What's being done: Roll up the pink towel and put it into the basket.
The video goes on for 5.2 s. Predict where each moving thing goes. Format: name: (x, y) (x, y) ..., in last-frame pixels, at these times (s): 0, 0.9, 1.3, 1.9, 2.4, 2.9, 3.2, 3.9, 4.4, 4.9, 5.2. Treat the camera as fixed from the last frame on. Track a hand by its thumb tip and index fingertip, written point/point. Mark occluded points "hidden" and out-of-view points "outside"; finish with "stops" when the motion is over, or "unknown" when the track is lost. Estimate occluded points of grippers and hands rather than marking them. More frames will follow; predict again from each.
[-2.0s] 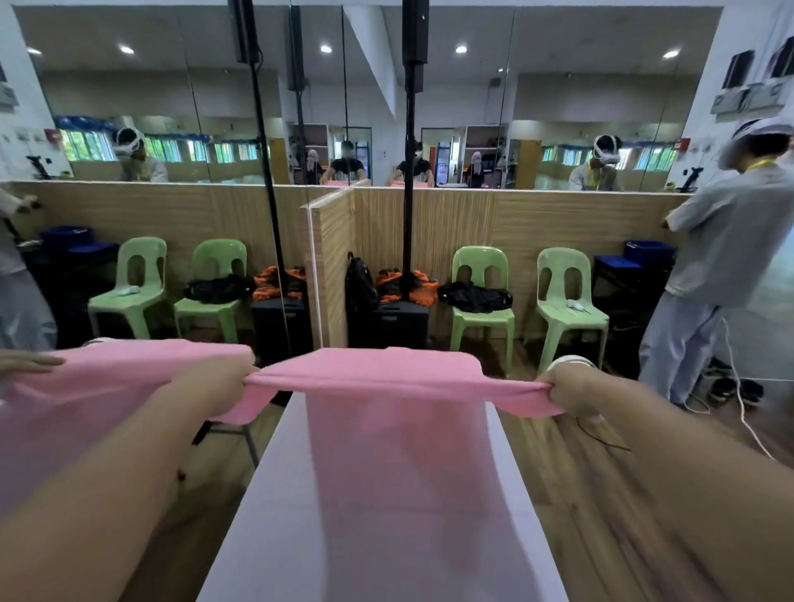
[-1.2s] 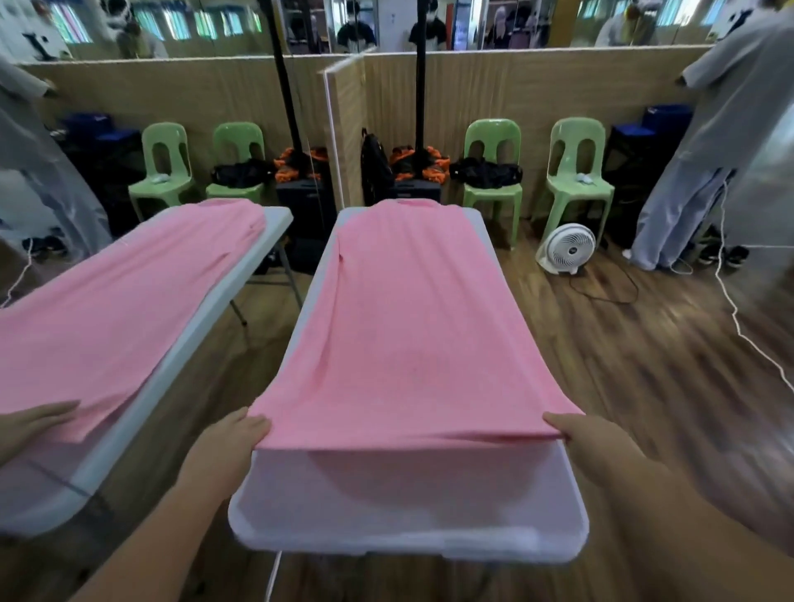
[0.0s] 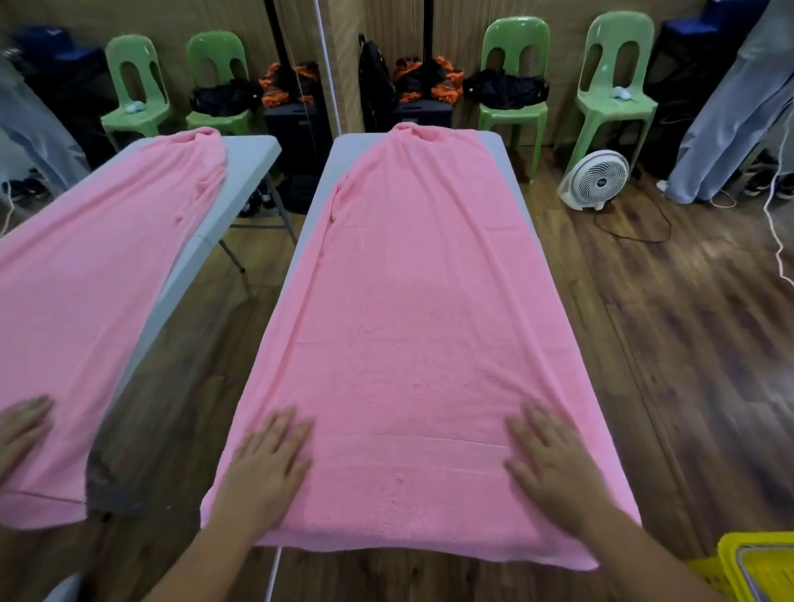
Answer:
pink towel: (416, 348) (413, 338) (410, 344) (419, 337) (416, 339) (418, 342) (417, 337) (413, 313) stops
left hand: (301, 456)/(301, 420) (285, 359)/(270, 332) (257, 351)/(257, 363) (268, 342)/(265, 340) (296, 390)/(292, 360) (387, 579)/(390, 518) (294, 547)/(298, 514) (297, 491)/(300, 461) (221, 492)/(238, 472) (264, 449)/(264, 426) (236, 465)/(243, 459)
right hand: (519, 456)/(521, 415) (544, 376)/(560, 348) (579, 360)/(581, 388) (571, 345)/(586, 335) (527, 406)/(538, 375) (428, 593)/(413, 522) (549, 552)/(536, 517) (499, 491)/(493, 458) (634, 516)/(616, 490) (585, 460)/(577, 428) (596, 491)/(597, 493)

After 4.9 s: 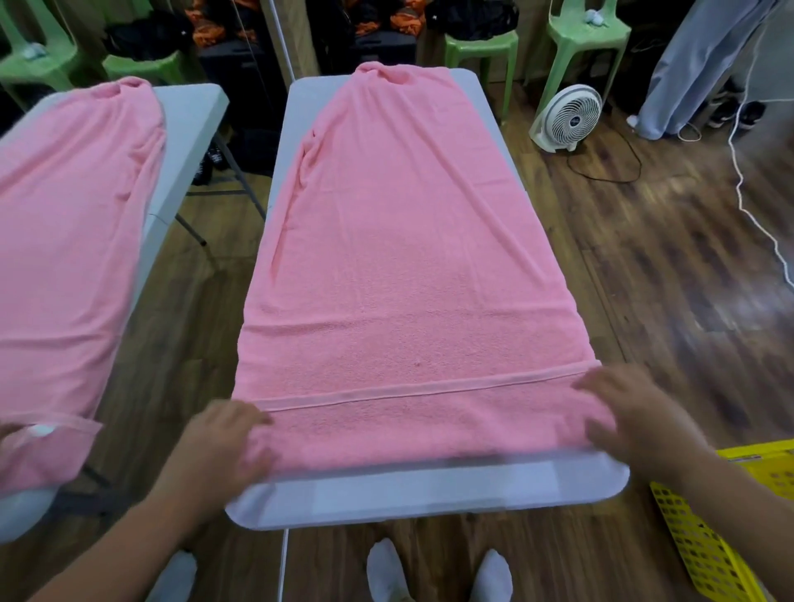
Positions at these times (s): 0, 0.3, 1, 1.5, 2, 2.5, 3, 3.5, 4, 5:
pink towel: (409, 292) (412, 291) (412, 277) (413, 281) (415, 265) (417, 263) (420, 255) (419, 262) (417, 256) (419, 275)
left hand: (269, 450)/(264, 424) (240, 469)/(247, 460) (281, 430)/(285, 404) (249, 422)/(264, 424) (290, 403)/(300, 370) (270, 373)/(268, 383) (291, 376)/(303, 353) (271, 347)/(278, 344) (380, 381)/(389, 334) (362, 283)/(359, 262)
right hand: (594, 423)/(583, 391) (606, 451)/(605, 451) (550, 418)/(536, 389) (590, 406)/(577, 405) (540, 404)/(525, 369) (570, 354)/(563, 360) (534, 370)/(522, 350) (553, 334)/(539, 329) (435, 375)/(418, 336) (446, 296)/(448, 267)

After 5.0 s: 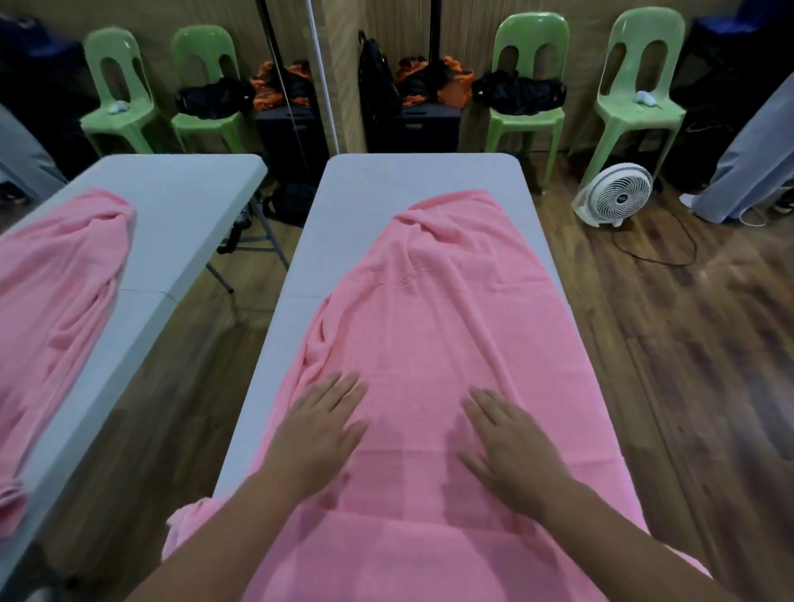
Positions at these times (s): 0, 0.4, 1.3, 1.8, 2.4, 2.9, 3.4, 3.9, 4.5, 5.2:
pink towel: (432, 416) (431, 362) (382, 331) (374, 327) (369, 320) (365, 310) (374, 311) (415, 319) (422, 313) (415, 298)
left hand: (361, 422)/(363, 389) (324, 327)/(313, 327) (290, 287)/(278, 301) (267, 279)/(270, 294) (252, 292)/(254, 303) (255, 304)/(256, 312) (238, 310)/(239, 313) (359, 264)/(351, 247) (348, 226)/(343, 232) (410, 285)/(408, 263)
right hand: (462, 453)/(468, 405) (360, 354)/(361, 321) (329, 272)/(340, 262) (298, 251)/(294, 249) (355, 214)/(357, 206) (327, 187)/(337, 189) (354, 196)/(361, 179) (484, 252)/(503, 239) (469, 234)/(483, 226) (417, 292)/(425, 268)

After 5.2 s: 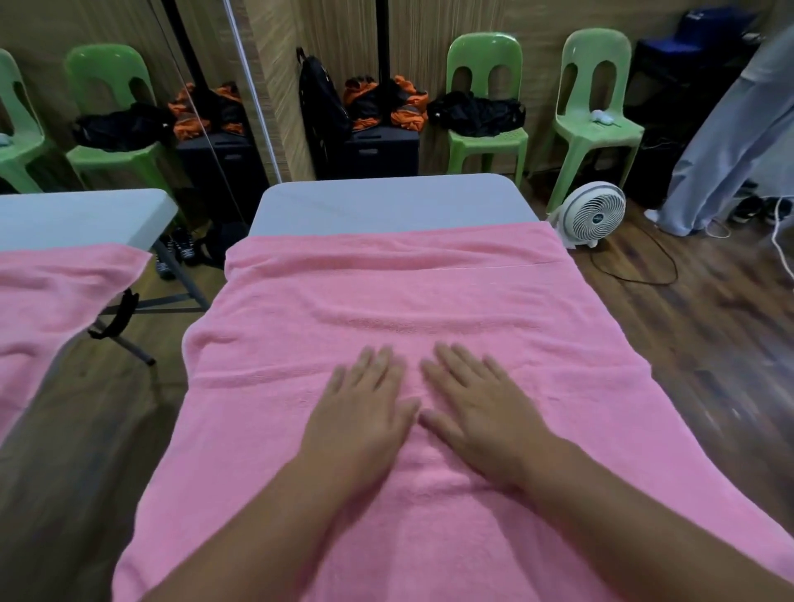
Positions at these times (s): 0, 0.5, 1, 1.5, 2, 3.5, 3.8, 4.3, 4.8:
pink towel: (422, 416) (434, 482) outside outside outside outside outside outside outside
left hand: (412, 397)/(400, 350) (296, 444)/(274, 399) outside outside outside outside outside outside outside
right hand: (425, 409)/(429, 356) (562, 425)/(569, 376) outside outside outside outside outside outside outside

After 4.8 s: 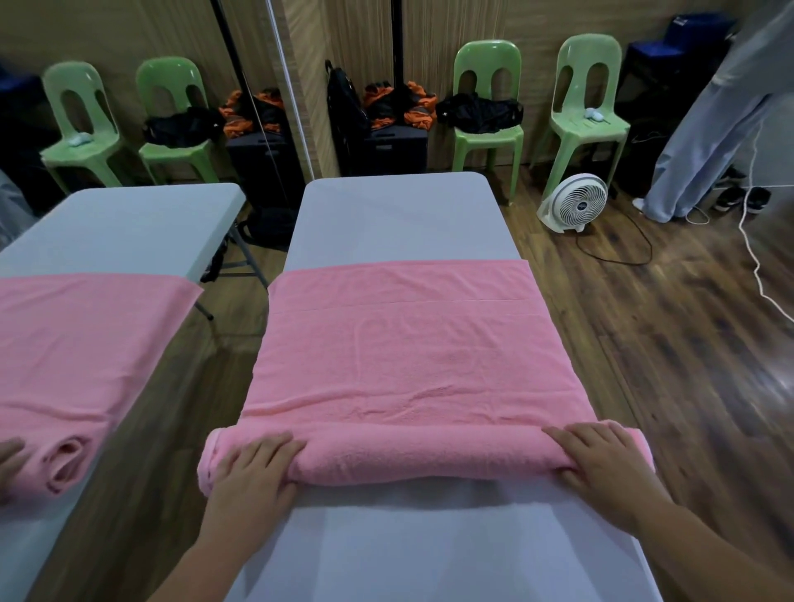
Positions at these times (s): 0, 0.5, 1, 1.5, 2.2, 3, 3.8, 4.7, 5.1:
pink towel: (416, 382) (415, 394) (409, 406) (415, 400) (413, 419) (414, 424) (414, 397) (424, 459) (410, 441)
left hand: (295, 492)/(298, 458) (295, 473)/(295, 448) (288, 473)/(291, 464) (289, 492)/(297, 458) (298, 495)/(306, 466) (295, 462)/(300, 444) (374, 435)/(382, 382) (403, 458)/(401, 488) (432, 463)/(437, 427)
right hand: (560, 476)/(549, 439) (533, 449)/(541, 439) (543, 447)/(555, 449) (537, 494)/(521, 444) (535, 488)/(517, 449) (526, 460)/(504, 428) (422, 425)/(416, 375) (432, 484)/(459, 435) (456, 481)/(420, 394)

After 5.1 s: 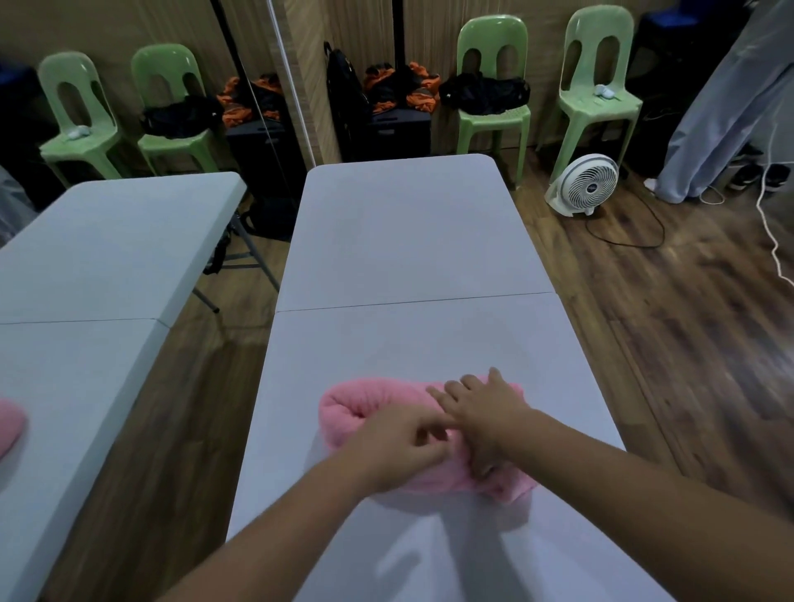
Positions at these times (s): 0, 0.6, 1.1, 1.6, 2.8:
pink towel: (422, 434) (441, 417) outside outside outside
left hand: (446, 459)/(450, 420) (397, 434)/(419, 356) outside outside outside
right hand: (470, 475)/(431, 385) (503, 437)/(467, 362) outside outside outside

